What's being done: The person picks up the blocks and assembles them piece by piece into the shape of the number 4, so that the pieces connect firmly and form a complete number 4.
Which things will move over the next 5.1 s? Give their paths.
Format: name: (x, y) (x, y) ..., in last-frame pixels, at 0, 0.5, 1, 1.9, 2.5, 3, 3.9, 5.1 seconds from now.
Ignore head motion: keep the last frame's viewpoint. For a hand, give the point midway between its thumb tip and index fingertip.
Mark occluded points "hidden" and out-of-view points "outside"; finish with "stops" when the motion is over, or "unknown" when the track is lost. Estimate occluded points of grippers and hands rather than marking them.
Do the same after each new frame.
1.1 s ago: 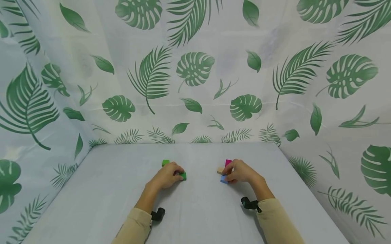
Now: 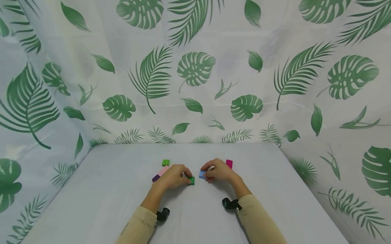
dark green square block: (191, 181) (192, 188) (193, 191) (197, 200) stops
light blue square block: (203, 175) (201, 177) (201, 180) (199, 187) (198, 190) (198, 192) stops
left hand: (198, 180) (199, 186) (199, 189) (201, 197) (200, 198) (199, 199) (198, 200) (190, 180)
right hand: (209, 173) (209, 174) (208, 177) (207, 183) (205, 187) stops

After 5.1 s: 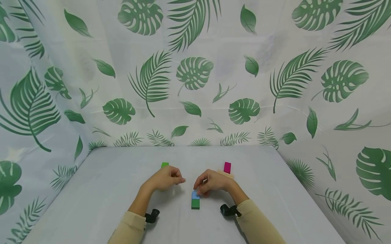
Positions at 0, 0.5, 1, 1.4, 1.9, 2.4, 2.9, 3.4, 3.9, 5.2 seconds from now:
yellow square block: (161, 185) (161, 185) (161, 185) (162, 186) (163, 186) (165, 187) (167, 188) (170, 189) (177, 190) (190, 188)
left hand: (189, 181) (176, 167) (171, 176) (169, 182) (168, 185) (170, 186) (171, 187) (175, 188) (183, 188) (195, 186)

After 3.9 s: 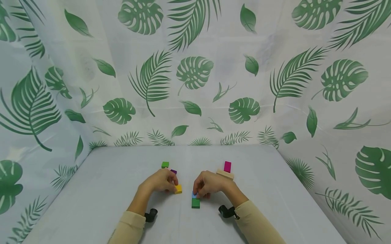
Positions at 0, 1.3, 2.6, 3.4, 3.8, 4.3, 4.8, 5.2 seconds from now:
yellow square block: (178, 189) (190, 187) (193, 189) (193, 190) (193, 190) (193, 190) (196, 188) (197, 188)
left hand: (183, 188) (195, 185) (199, 185) stops
right hand: (203, 196) (202, 196) (203, 196) (203, 196) (203, 196) (203, 195) (212, 176) (225, 173)

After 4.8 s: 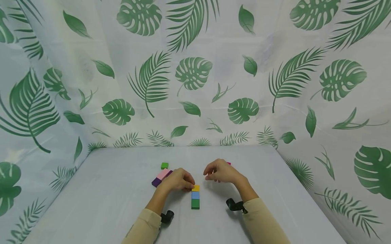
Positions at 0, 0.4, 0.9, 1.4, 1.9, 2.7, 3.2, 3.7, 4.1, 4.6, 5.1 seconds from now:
long natural wood block: (224, 175) (224, 175) (224, 175) (223, 175) (218, 175) (204, 182) (202, 183) stops
right hand: (212, 177) (224, 174) (235, 176) (234, 176) (228, 177) (212, 182) (211, 183) (210, 183) stops

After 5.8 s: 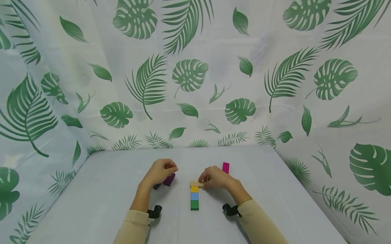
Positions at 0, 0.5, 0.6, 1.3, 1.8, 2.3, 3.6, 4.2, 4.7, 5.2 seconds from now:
purple rectangular block: (169, 180) (169, 180) (169, 180) (169, 180) (171, 178) (170, 178) (176, 181) (179, 183) (181, 184) (183, 184)
left hand: (184, 169) (174, 166) (173, 167) (174, 177) (178, 179) (180, 178) (183, 181) (187, 183) (189, 183) (191, 183)

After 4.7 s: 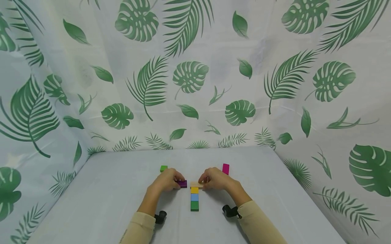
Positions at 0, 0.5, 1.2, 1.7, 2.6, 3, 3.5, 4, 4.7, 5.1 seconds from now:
left hand: (189, 184) (191, 184) (193, 185) (192, 185) (193, 185) (193, 184) (185, 176) (175, 172) (171, 173) (170, 177)

